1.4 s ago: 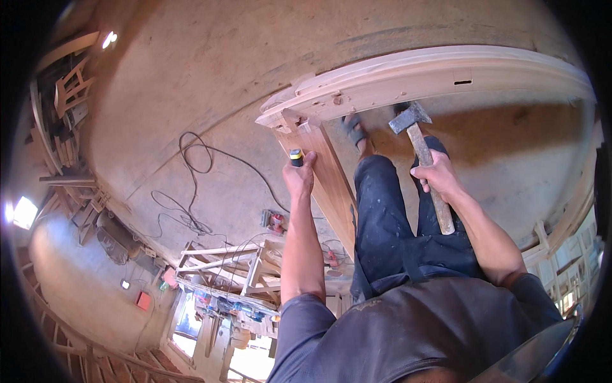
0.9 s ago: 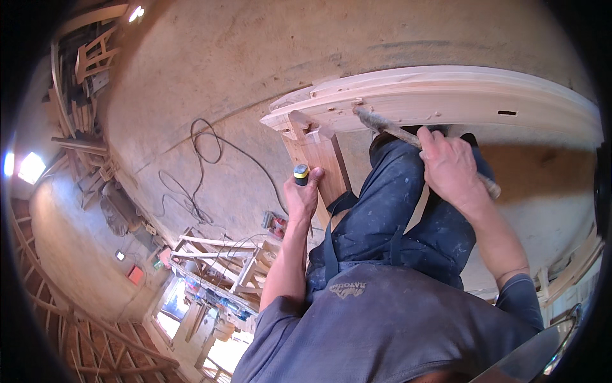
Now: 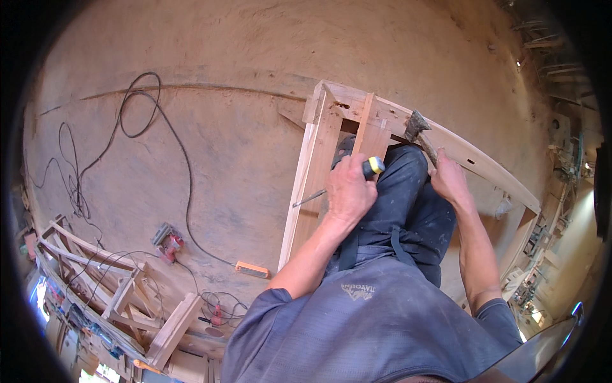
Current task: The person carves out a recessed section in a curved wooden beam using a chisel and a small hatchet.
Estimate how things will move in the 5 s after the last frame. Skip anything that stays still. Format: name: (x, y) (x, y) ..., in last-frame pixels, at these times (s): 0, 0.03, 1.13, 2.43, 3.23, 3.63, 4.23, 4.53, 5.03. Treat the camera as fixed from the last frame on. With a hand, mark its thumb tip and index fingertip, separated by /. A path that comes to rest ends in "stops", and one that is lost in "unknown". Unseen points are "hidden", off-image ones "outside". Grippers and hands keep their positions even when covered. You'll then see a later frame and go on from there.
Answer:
chisel with black and yellow handle: (361, 171) (366, 173) (421, 90) (413, 99) (414, 104) (420, 98) (406, 111) (405, 92) (412, 100)
small hatchet with wooden handle: (426, 144) (426, 144) (410, 178) (416, 177) (426, 168) (460, 132) (458, 169) (446, 158) (432, 196)
left hand: (370, 174)/(365, 162) (374, 176)/(370, 164) (420, 106)/(430, 68) (422, 75)/(405, 82) (425, 105)/(417, 84) (424, 122)/(423, 87) (425, 122)/(407, 114) (419, 91)/(407, 89) (414, 82)/(412, 83)
right hand: (432, 171)/(439, 160) (432, 171)/(440, 160) (406, 198)/(408, 191) (412, 197)/(413, 190) (420, 192)/(426, 187) (462, 169)/(476, 161) (458, 188)/(468, 187) (446, 189)/(455, 177) (424, 214)/(426, 207)

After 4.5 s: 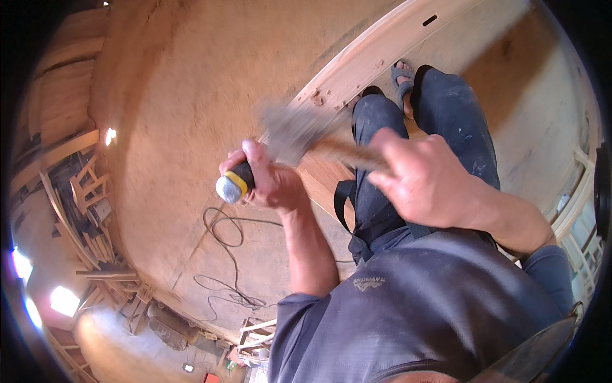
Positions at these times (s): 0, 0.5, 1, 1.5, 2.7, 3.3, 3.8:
chisel with black and yellow handle: (242, 177) (240, 199) (244, 203) (254, 184) (278, 178) (247, 183) (222, 186)
small hatchet with wooden handle: (339, 151) (422, 127) (410, 128) (385, 123) (387, 154) (306, 180) (431, 97)
left hand: (249, 148)/(246, 158) (226, 181)/(224, 195) (224, 214)/(241, 215) (259, 146)/(255, 163) (296, 151)/(282, 154) (284, 143)/(276, 151) (195, 182)/(186, 181)
right hand: (376, 177)/(377, 148) (425, 162)/(428, 144) (417, 161)/(418, 139) (400, 163)/(402, 137) (403, 186)/(412, 168) (365, 183)/(366, 169) (442, 127)/(444, 107)

